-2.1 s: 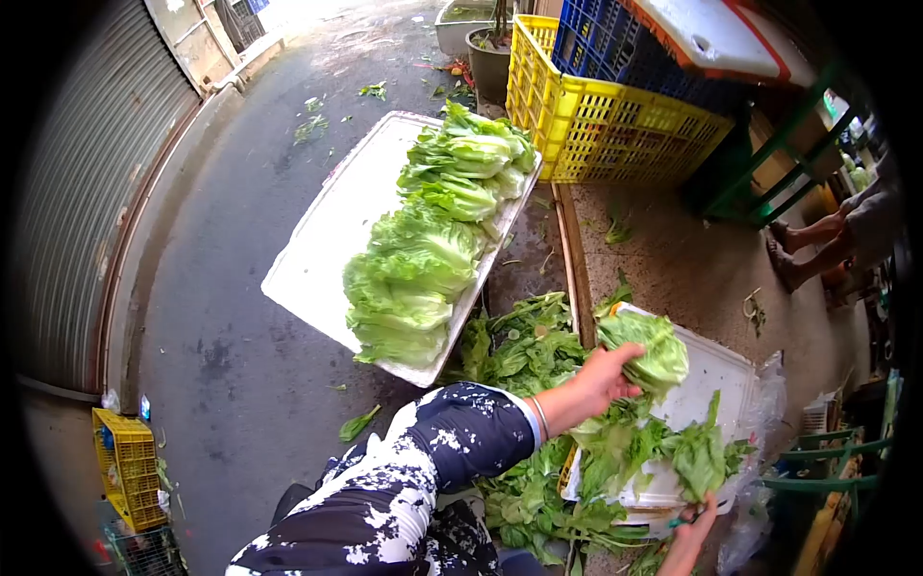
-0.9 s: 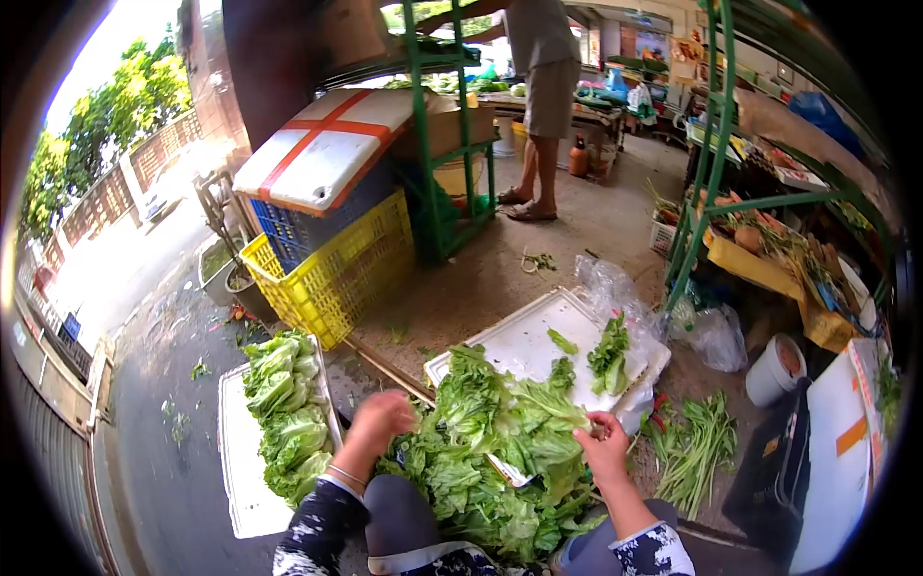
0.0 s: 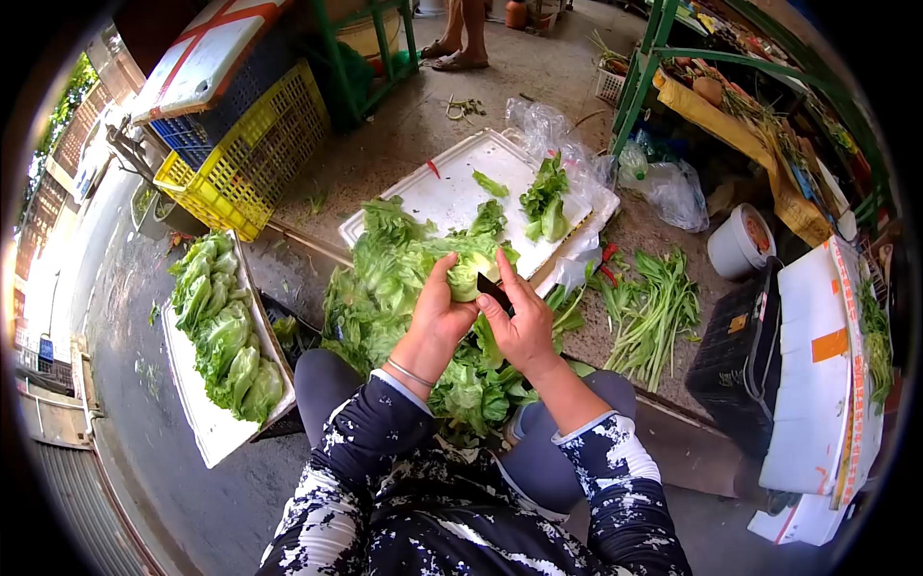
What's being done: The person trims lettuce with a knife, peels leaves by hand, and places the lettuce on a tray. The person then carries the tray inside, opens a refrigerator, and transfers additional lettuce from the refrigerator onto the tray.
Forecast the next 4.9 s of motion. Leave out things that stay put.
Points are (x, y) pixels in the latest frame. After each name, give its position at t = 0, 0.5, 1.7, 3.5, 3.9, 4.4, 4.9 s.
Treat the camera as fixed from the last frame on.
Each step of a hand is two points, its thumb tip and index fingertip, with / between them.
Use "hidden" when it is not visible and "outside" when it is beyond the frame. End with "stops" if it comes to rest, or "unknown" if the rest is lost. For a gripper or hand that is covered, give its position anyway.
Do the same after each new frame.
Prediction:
small green-handled knife: (495, 295) (490, 297) (508, 300) hidden hidden (549, 220) (420, 285)
head of green lettuce: (470, 266) (463, 272) (434, 259) (207, 343) stops
small head of green lettuce: (547, 197) (547, 197) (547, 197) (547, 197) (547, 197) (539, 198) (381, 289)
left hand: (454, 253)/(472, 255) (440, 260)/(452, 259) (412, 271)/(425, 253) (212, 353)/(199, 344) (251, 332)/(259, 325) (371, 295)/(375, 294) (378, 278)/(377, 274)
right hand: (484, 297)/(505, 250) (477, 302)/(483, 265) (494, 264)/(491, 274) (464, 333)/(472, 333) (541, 250)/(543, 253) (536, 227)/(553, 212) (392, 280)/(397, 281)

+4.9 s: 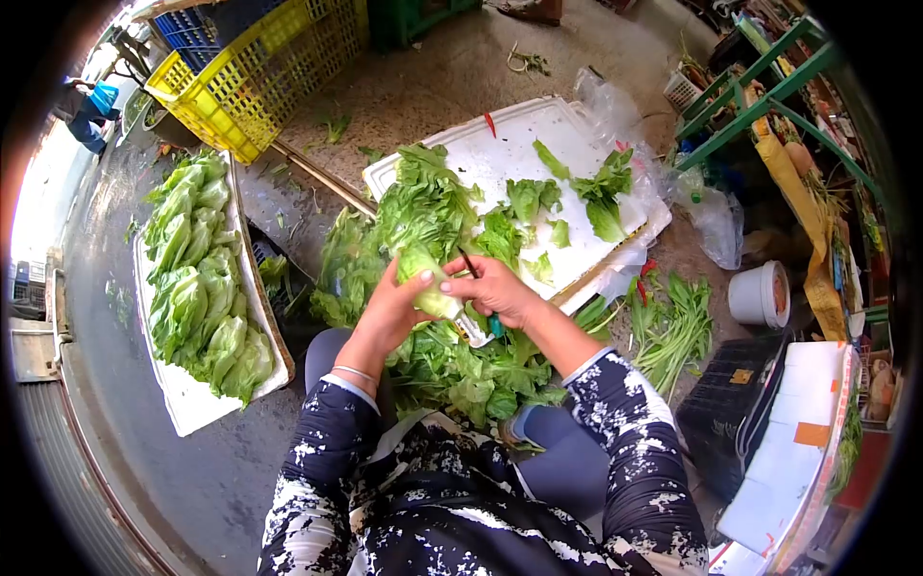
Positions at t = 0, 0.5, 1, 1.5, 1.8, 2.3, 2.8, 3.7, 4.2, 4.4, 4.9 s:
small green-handled knife: (480, 291) (421, 293) (433, 349) (484, 380) (508, 309) (535, 218) (517, 245) (464, 320) (570, 299) (598, 293) (547, 322)
small head of green lettuce: (425, 281) (400, 278) (358, 280) (146, 268) (167, 274) (167, 274) (167, 274) (167, 274) hidden hidden hidden
small head of green lettuce: (531, 199) (531, 199) (531, 199) (531, 199) (531, 199) (532, 199) (427, 237) (398, 238) (176, 295) (177, 284) (168, 288)
left hand: (427, 270)/(418, 255) (383, 262)/(399, 262) (342, 274)/(342, 268) (143, 271)/(141, 274) (166, 287)/(173, 287) (235, 246)/(223, 224) (429, 229)/(425, 209) (371, 232)/(373, 217) (156, 292)/(155, 289) (154, 295)/(158, 299) (169, 314)/(146, 309)
right hand: (449, 280)/(448, 274) (416, 304)/(427, 270) (419, 289)/(420, 266) (474, 327)/(475, 310) (529, 268)/(529, 261) (522, 223)/(540, 208) (466, 252)/(465, 241) (456, 257)/(457, 239) (530, 281)/(534, 269) (587, 283)/(589, 284) (551, 276)/(549, 284)

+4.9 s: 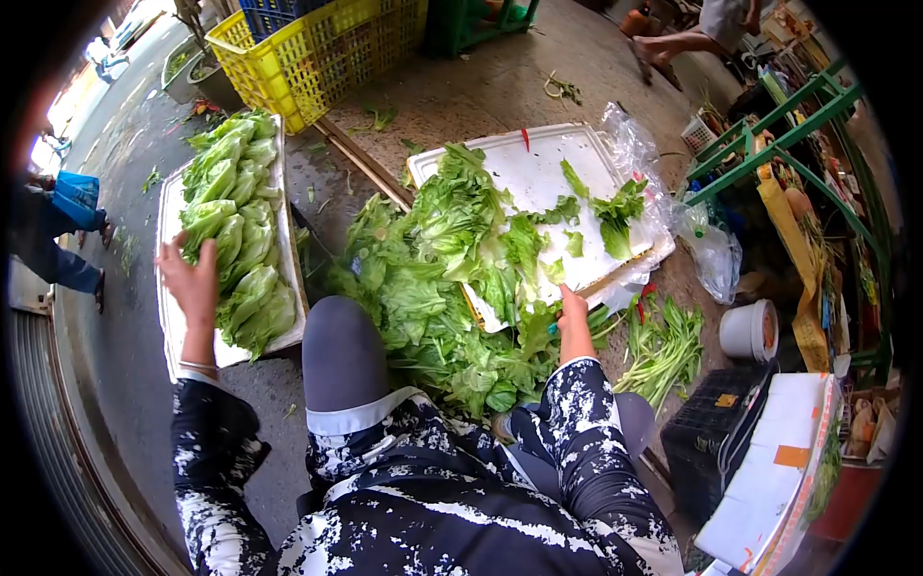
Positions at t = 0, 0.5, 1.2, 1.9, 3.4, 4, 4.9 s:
white foam tray with yellow tape: (534, 219) (534, 174) (497, 53) (652, 118) (668, 175) (666, 12) outside
small green-handled knife: (555, 323) (512, 290) (461, 199) (644, 230) hidden hidden outside
left hand: (208, 243)/(184, 234) (322, 327)/(297, 303) (328, 321)/(308, 297) (330, 323)/(314, 301) (600, 334)/(558, 328) outside outside
right hand: (564, 280)/(560, 289) (529, 248)/(540, 241) (448, 193)/(478, 178) (616, 218)/(627, 217) (717, 252)/(705, 256) (734, 98)/(726, 106) (728, 2)/outside

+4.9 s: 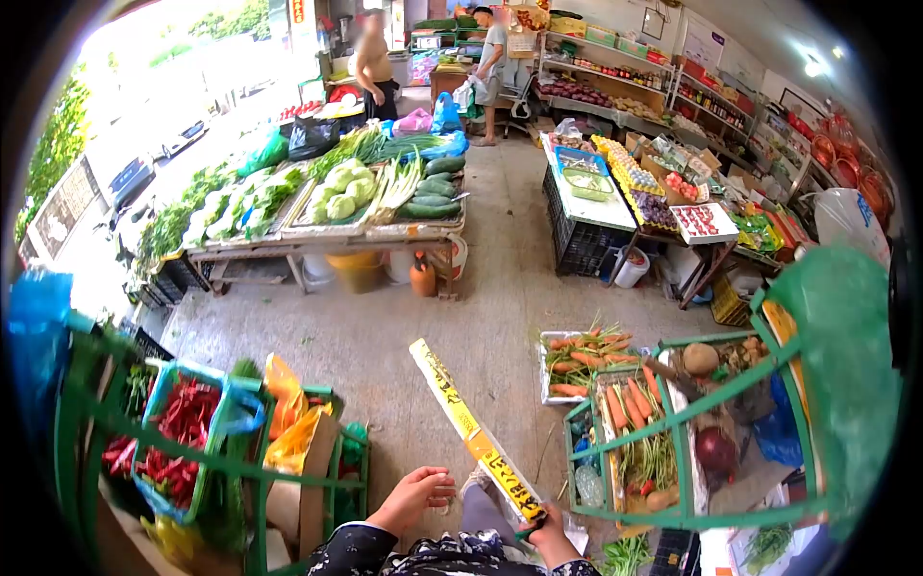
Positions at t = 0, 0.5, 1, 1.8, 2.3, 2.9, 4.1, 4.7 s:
white foam tray with yellow tape: (476, 435) (513, 242) (543, 174) (511, 104) (485, 92) (437, 73) (410, 66) (408, 48)
small green-handled knife: (528, 530) (553, 317) (562, 219) (530, 124) (507, 104) (452, 85) (410, 75) (416, 57)
left hand: (439, 476)/(445, 475) (352, 448)/(344, 451) (462, 187)/(463, 188) (478, 144)/(477, 147) (480, 107)/(478, 110) (444, 100)/(443, 103) (399, 67)/(398, 69) (406, 45)/(403, 47)
right hand: (540, 502)/(529, 498) (563, 296)/(551, 293) (571, 203)/(559, 204) (532, 117)/(525, 119) (506, 100)/(501, 101) (451, 82)/(448, 81) (413, 73)/(409, 74) (417, 56)/(417, 56)

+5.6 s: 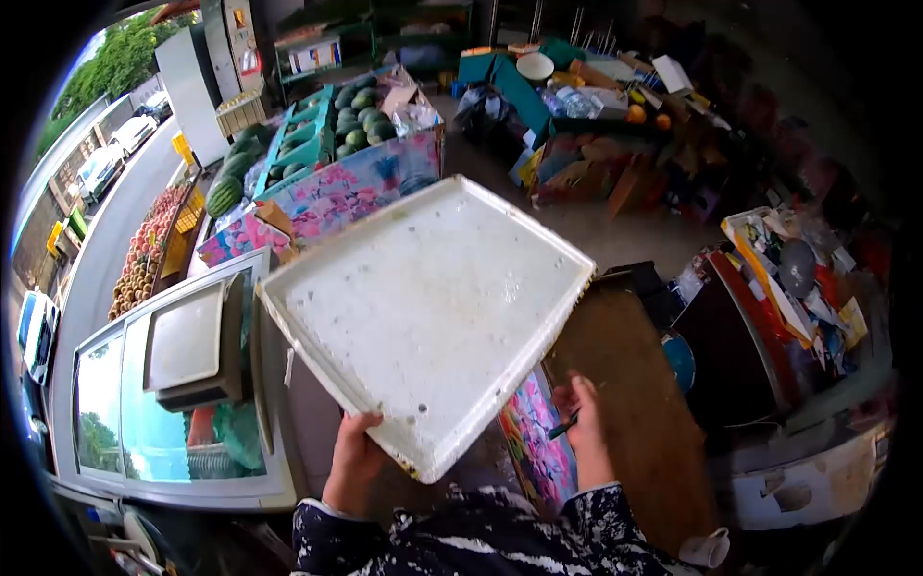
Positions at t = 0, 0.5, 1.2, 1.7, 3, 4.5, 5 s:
white foam tray with yellow tape: (430, 317) (386, 135) (428, 67) (425, 60) (420, 46) hidden hidden
small green-handled knife: (562, 426) (521, 224) (552, 154) (494, 77) (509, 48) hidden hidden
left hand: (376, 419)/(379, 386) (370, 181)/(371, 181) (432, 87)/(432, 91) (439, 73)/(434, 77) (415, 46)/(413, 51) unknown
right hand: (577, 375)/(569, 372) (528, 201)/(528, 199) (550, 149)/(547, 153) (490, 73)/(488, 77) (504, 52)/(507, 54) unknown

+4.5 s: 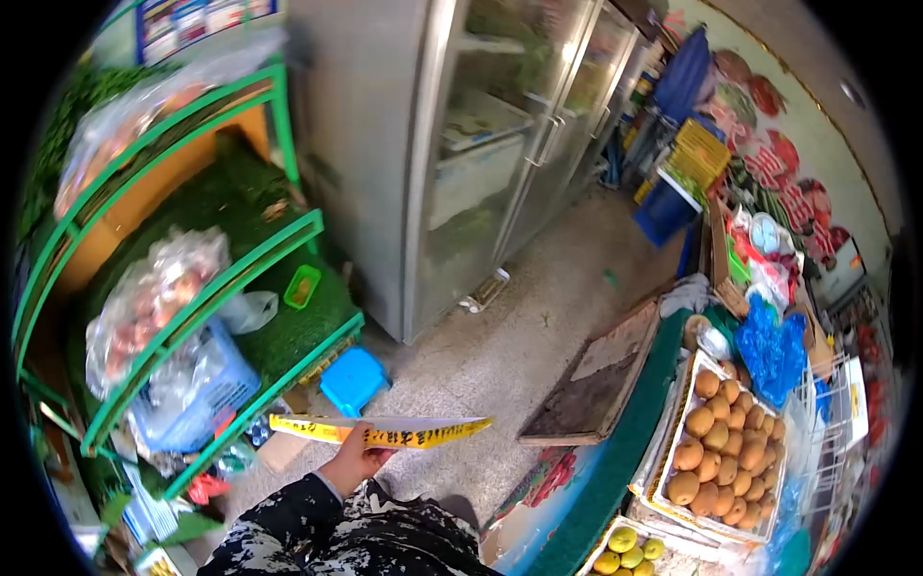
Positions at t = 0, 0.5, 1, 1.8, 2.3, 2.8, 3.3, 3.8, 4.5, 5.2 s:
white foam tray with yellow tape: hidden hidden (550, 260) (544, 221) (563, 230) (559, 243) (555, 255) (553, 276) (522, 314) (530, 287)
steel-framed glass refrigerator door: (613, 108) (613, 108) (613, 108) (613, 108) (619, 116) (646, 139) (606, 121) (598, 127) hidden hidden
steel-framed glass refrigerator door: (570, 122) (570, 122) (570, 122) (570, 122) (570, 122) (570, 122) (570, 122) (570, 122) (585, 147) (620, 172)

